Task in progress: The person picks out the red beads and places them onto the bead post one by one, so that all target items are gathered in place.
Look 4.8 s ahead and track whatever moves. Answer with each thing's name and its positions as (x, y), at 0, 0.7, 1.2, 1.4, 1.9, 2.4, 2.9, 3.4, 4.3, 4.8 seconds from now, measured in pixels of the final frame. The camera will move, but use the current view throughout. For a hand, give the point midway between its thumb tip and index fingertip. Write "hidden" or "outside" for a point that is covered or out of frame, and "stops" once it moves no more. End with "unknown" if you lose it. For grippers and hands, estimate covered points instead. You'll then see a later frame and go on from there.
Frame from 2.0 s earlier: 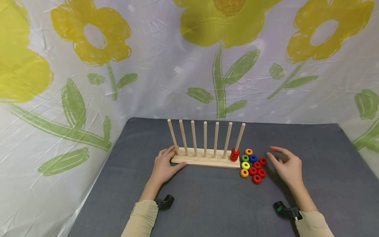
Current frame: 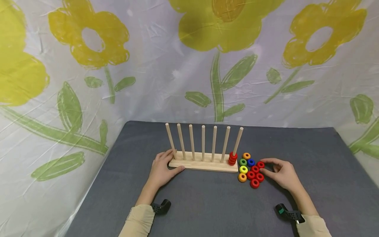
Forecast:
red ring bead: (261, 165) (261, 163) (263, 161) (263, 159) (263, 156) (262, 154) (261, 152) (258, 153) (254, 147) (252, 144)
right hand: (254, 165) (255, 164) (256, 160) (256, 158) (256, 156) (255, 154) (254, 152) (251, 152) (247, 147) (245, 144)

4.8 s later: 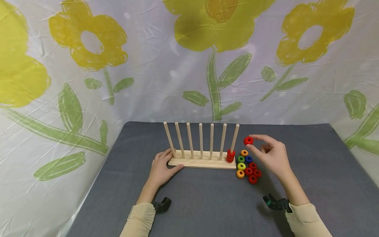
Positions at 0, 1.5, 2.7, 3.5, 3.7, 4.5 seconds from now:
red ring bead: (249, 141) (246, 131) (245, 126) (242, 124) (241, 123) (238, 124)
right hand: (242, 141) (240, 132) (239, 127) (237, 125) (236, 124) (233, 125)

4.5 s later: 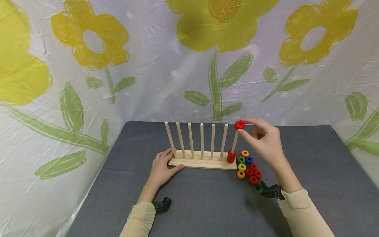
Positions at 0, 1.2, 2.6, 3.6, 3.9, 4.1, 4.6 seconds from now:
red ring bead: (239, 125) (232, 151) stops
right hand: (234, 126) (234, 128) (241, 145) (248, 156) (252, 162) (253, 166) (253, 172)

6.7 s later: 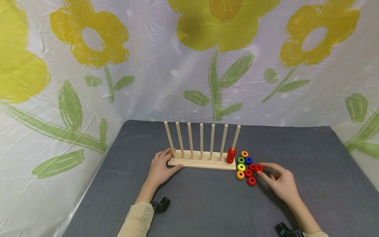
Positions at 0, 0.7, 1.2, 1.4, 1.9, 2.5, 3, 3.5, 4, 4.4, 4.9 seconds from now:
red ring bead: (259, 169) (253, 158) (251, 153) (251, 151) (251, 147) (250, 144) (248, 141) (248, 138) (248, 136) (248, 134) (248, 130)
right hand: (252, 168) (246, 157) (245, 153) (244, 151) (245, 147) (244, 144) (243, 141) (243, 138) (242, 136) (242, 134) (242, 131)

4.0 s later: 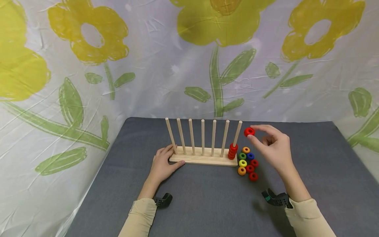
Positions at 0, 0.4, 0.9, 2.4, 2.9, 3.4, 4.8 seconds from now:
red ring bead: (249, 132) (249, 130) (249, 127) (243, 120) (241, 122) (241, 123) (234, 144)
right hand: (244, 132) (243, 130) (243, 128) (237, 121) (235, 123) (234, 124) (238, 129)

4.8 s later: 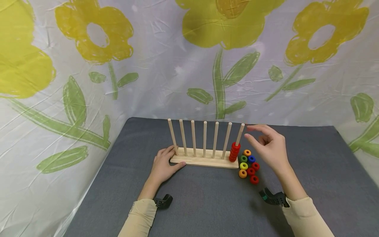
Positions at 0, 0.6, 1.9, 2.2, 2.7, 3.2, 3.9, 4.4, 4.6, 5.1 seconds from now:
right hand: (240, 132) (246, 141) (252, 154) (252, 157) (252, 160) (250, 164) stops

